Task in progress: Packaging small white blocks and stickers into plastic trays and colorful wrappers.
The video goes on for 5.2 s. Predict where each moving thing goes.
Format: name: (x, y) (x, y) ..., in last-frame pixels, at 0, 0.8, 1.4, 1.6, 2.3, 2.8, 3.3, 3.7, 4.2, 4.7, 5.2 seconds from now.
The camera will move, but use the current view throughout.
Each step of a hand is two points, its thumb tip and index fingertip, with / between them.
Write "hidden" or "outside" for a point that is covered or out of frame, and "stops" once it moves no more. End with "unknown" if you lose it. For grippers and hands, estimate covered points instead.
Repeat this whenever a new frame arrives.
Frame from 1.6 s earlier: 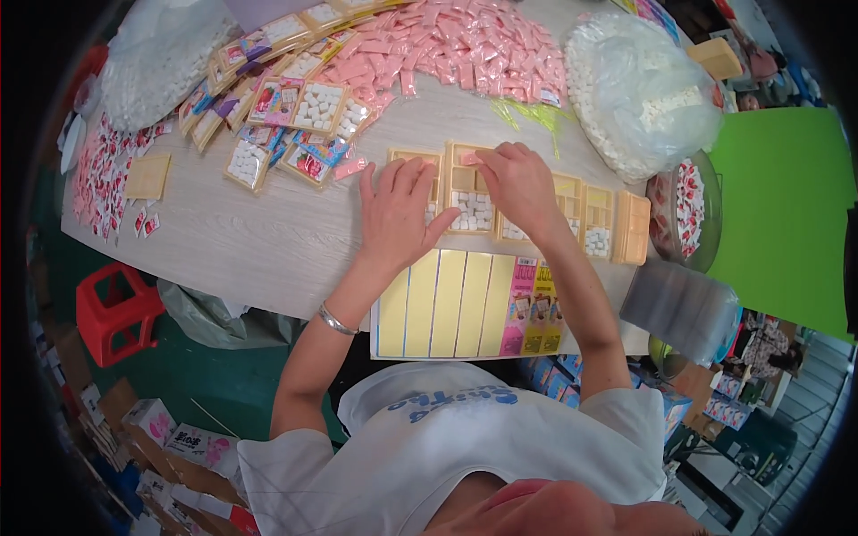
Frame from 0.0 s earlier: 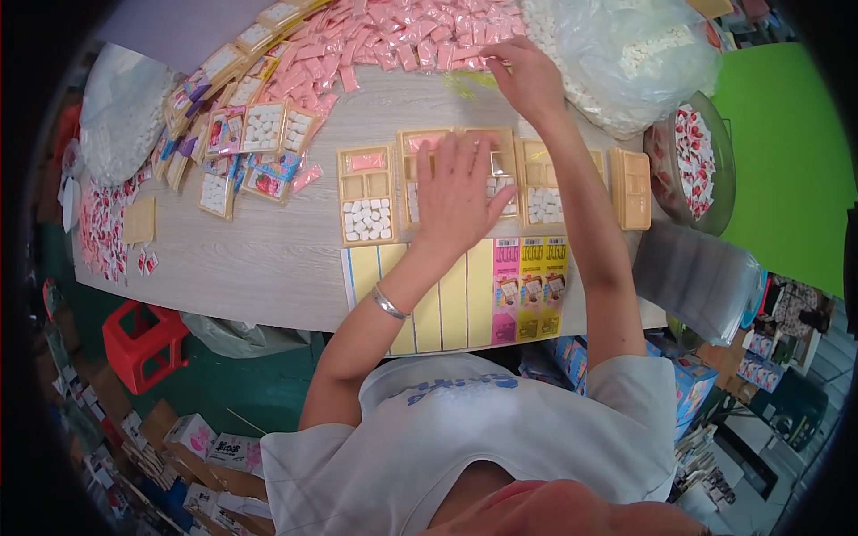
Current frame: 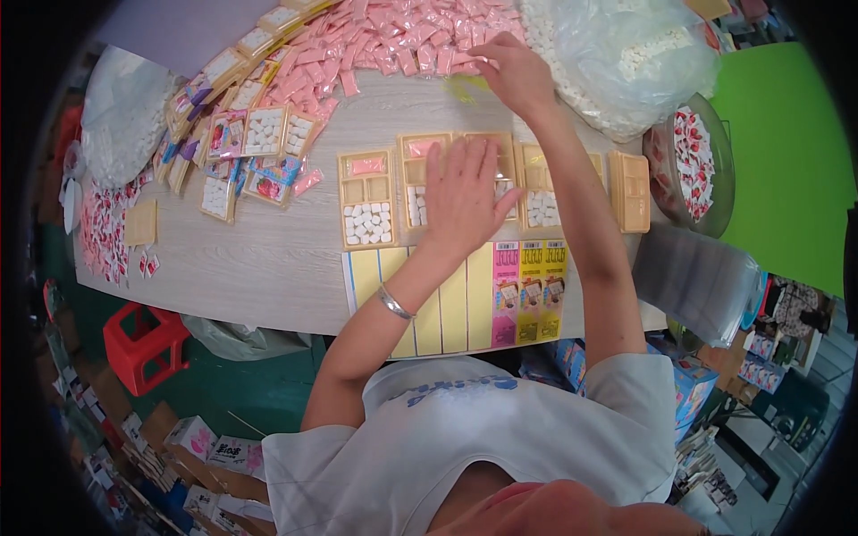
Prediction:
pink candy packet: (466, 66) (538, 159) stops
pink candy packet: hidden hidden (501, 63) (519, 82) (586, 168) stops
bunch of strawberry sachets: hidden hidden hidden hidden hidden (684, 145) (680, 139) (675, 134) (725, 146) (729, 83) (523, 43)
left hand: (510, 191)/(477, 141) (522, 202)/(494, 151) (520, 211)/(493, 159) (527, 210)/(503, 157) (566, 218)/(549, 163) (505, 314)/(504, 261) (461, 329)/(464, 295) (465, 325)/(467, 299) (469, 322)/(470, 298) (474, 319)/(472, 296) (474, 317)/(473, 298)
right hand: (484, 65)/(486, 54) (549, 156)/(549, 150) (508, 40)/(517, 41) (537, 47)/(543, 48) (598, 181)/(590, 165) (667, 110)/(709, 127) (655, 129)/(687, 128) (665, 137)/(677, 133) (713, 142)/(723, 155) (719, 76)/(724, 72) (517, 33)/(521, 22)

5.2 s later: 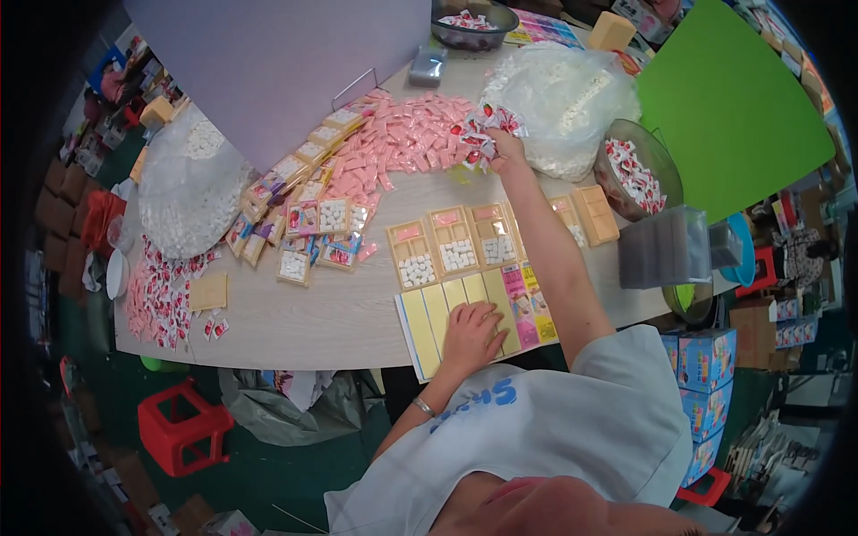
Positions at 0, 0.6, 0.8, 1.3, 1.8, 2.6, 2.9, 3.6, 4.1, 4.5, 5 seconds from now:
bunch of strawberry sachets: (487, 134) (466, 132) (467, 137) (484, 155) stops
strawberry sachet: hidden hidden hidden hidden (478, 172) (451, 216) (449, 215) stops
strawberry sachet: hidden hidden hidden hidden hidden hidden hidden (464, 173) (402, 227) stops
strawberry sachet: hidden hidden hidden hidden hidden hidden hidden hidden hidden (456, 170) (482, 208)
left hand: (504, 333)/(500, 317) (501, 334)/(500, 318) (499, 333)/(498, 316) (442, 261)/(418, 233) (419, 256)/(397, 230) (466, 240)/(445, 211) (470, 244)/(442, 212) (429, 247)/(412, 222) (437, 253)/(413, 222) (472, 241)/(447, 214) (479, 239)/(459, 210)
right hand: (481, 127)/(482, 118) (470, 139)/(468, 111) (480, 148)/(469, 108) (468, 172)/(473, 166) (478, 178)/(480, 175) (459, 165)/(460, 160) (462, 162)/(463, 155) (460, 177)/(463, 169) (473, 172)/(477, 170) (463, 176)/(465, 175) (486, 215)/(487, 208)

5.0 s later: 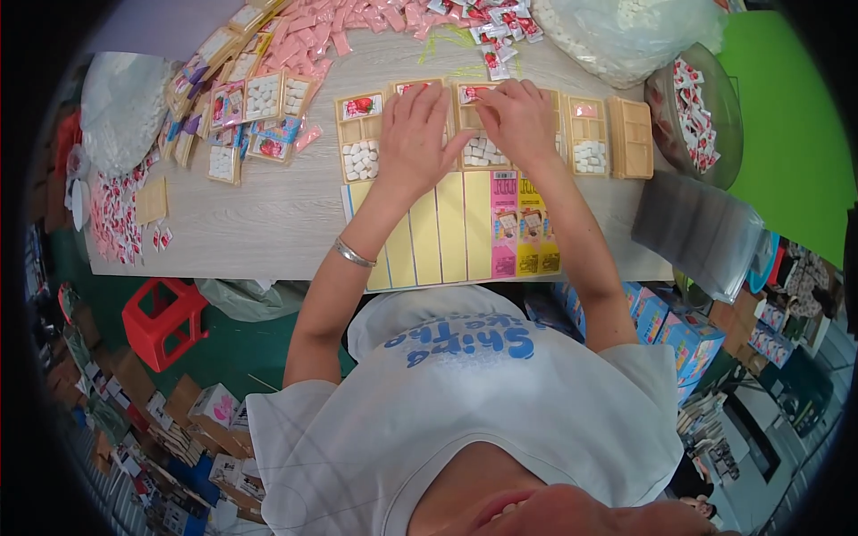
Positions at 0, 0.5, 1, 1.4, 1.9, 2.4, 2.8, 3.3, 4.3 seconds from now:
strawberry sachet: hidden (528, 52) (543, 179) (526, 192) (534, 95) stops
strawberry sachet: hidden hidden hidden hidden hidden (493, 59) (494, 52) (522, 147) (581, 107)
left hand: (465, 131)/(444, 87) (503, 136)/(484, 91) (522, 166)/(524, 160) (517, 187)/(517, 186) (503, 117)/(500, 106) (539, 125)/(536, 97) (454, 80)/(446, 63) (520, 151)/(515, 156) (477, 255)/(487, 220)
right hand: (484, 98)/(487, 89) (513, 45)/(522, 45) (552, 169)/(532, 164) (538, 191)/(534, 188) (549, 93)/(551, 94) (546, 92)/(550, 91) (491, 69)/(503, 70) (543, 153)/(543, 150) (582, 118)/(585, 112)

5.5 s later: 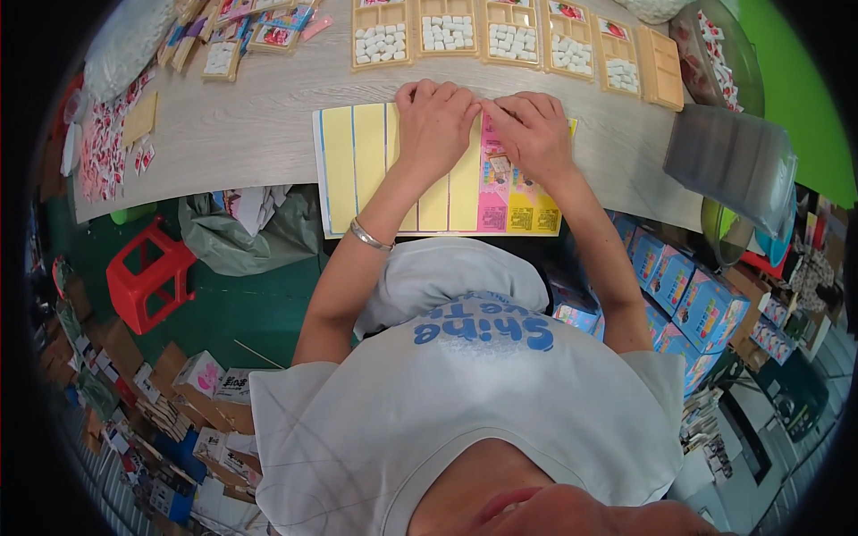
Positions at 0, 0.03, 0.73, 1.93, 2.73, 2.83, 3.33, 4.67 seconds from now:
pink label strip: (495, 172) (493, 173) (505, 182) (487, 149) (461, 162) (444, 159) (427, 156) (406, 134)
clear plastic lid: hidden hidden hidden hidden (771, 175) (769, 172) (770, 173) (625, 60)
left hand: (476, 108)/(470, 106) (475, 107)/(469, 106) (472, 103)/(463, 103) (444, 166)/(449, 147) (459, 178)/(456, 178) (446, 176)/(444, 177) (432, 170)/(430, 170) (412, 139)/(412, 139)
right hand: (497, 122)/(488, 105) (498, 124)/(488, 106) (547, 209)/(547, 202) (545, 156)/(576, 134) (769, 171)/(763, 175) (770, 171)/(764, 172) (773, 173)/(767, 175) (659, 54)/(640, 63)

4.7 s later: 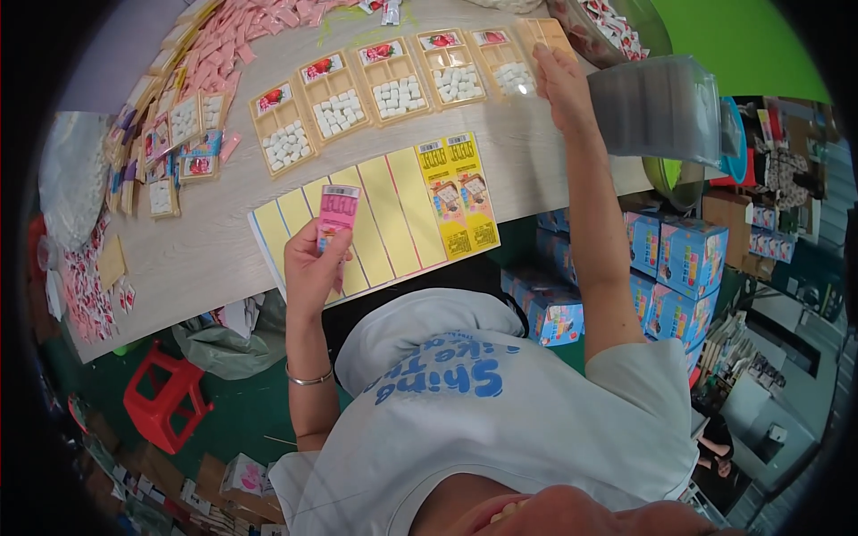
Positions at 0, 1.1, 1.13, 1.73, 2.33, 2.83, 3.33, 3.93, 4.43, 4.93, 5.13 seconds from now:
strawberry sachet: (491, 38) (491, 38) (491, 38) (484, 55) (488, 52) (492, 50) (492, 50) (492, 50) (507, 72) (549, 191) (548, 201)
pink label strip: (335, 221) (363, 183) (363, 182) (365, 188) (439, 214) (487, 188) (512, 68) (515, 66) (525, 88) (560, 210) (559, 218)
clear plastic lid: (509, 64) (503, 54) (503, 54) (491, 74) (511, 83) (511, 83) (511, 83) (511, 83) (518, 100) (547, 213) (545, 221)
beige tray of white blocks: (504, 63) (503, 59) (503, 59) (492, 78) (511, 84) (511, 84) (511, 84) (511, 84) (519, 102) (547, 215) (545, 222)
left hand: (341, 224)/(342, 223) (372, 199)/(370, 202) (371, 200)/(370, 203) (373, 206)/(372, 207) (425, 224)/(423, 207) (455, 198)/(455, 185) (493, 68)/(473, 70) (490, 66)/(471, 67) (496, 93)/(483, 88) (535, 211)/(526, 196) (533, 218)/(525, 201)
right hand: (539, 43)/(526, 60) (488, 68)/(507, 36) (490, 68)/(509, 38) (485, 95)/(510, 65) (472, 206)/(457, 194) (516, 184)/(518, 173) (525, 58)/(537, 60) (524, 56)/(537, 59) (529, 80)/(541, 82) (556, 227)/(557, 216) (545, 226)/(539, 218)

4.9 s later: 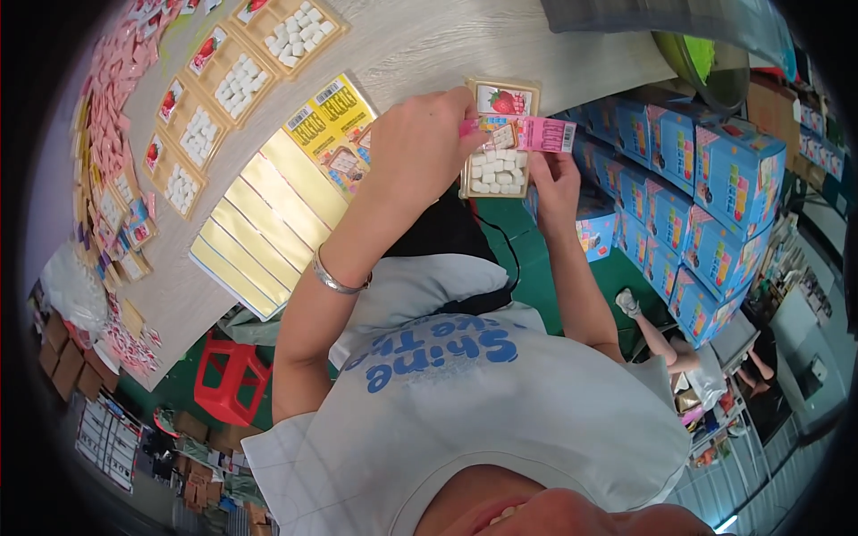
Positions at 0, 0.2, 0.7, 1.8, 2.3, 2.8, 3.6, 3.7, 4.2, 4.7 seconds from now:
strawberry sachet: (504, 100) (507, 114) (446, 122) hidden hidden hidden hidden hidden hidden hidden
pink label strip: (511, 134) (513, 146) (409, 190) (341, 356) (206, 299) (142, 260) (77, 221) (70, 226) hidden hidden
clear plastic lid: (500, 138) (500, 149) (437, 167) hidden hidden (155, 263) (80, 226) (71, 231) hidden hidden
beige tray of white blocks: (500, 141) (500, 150) (436, 170) (334, 353) (299, 315) (156, 264) (80, 226) (71, 231) hidden hidden
left hand: (479, 139)/(461, 122) (481, 149)/(462, 128) (401, 217)/(373, 188) (350, 329)/(355, 326) (329, 302)/(314, 288) (167, 252)/(159, 228) (100, 198)/(84, 192) (137, 188)/(117, 175) (331, 40)/outside (351, 41)/outside
right hand: (530, 146)/(533, 128) (513, 147)/(507, 135) (458, 178)/(464, 148) (373, 333)/(355, 312) (351, 295)/(328, 265) (266, 223)/(240, 189) (396, 123)/(395, 57) (608, 71)/(669, 18) unknown

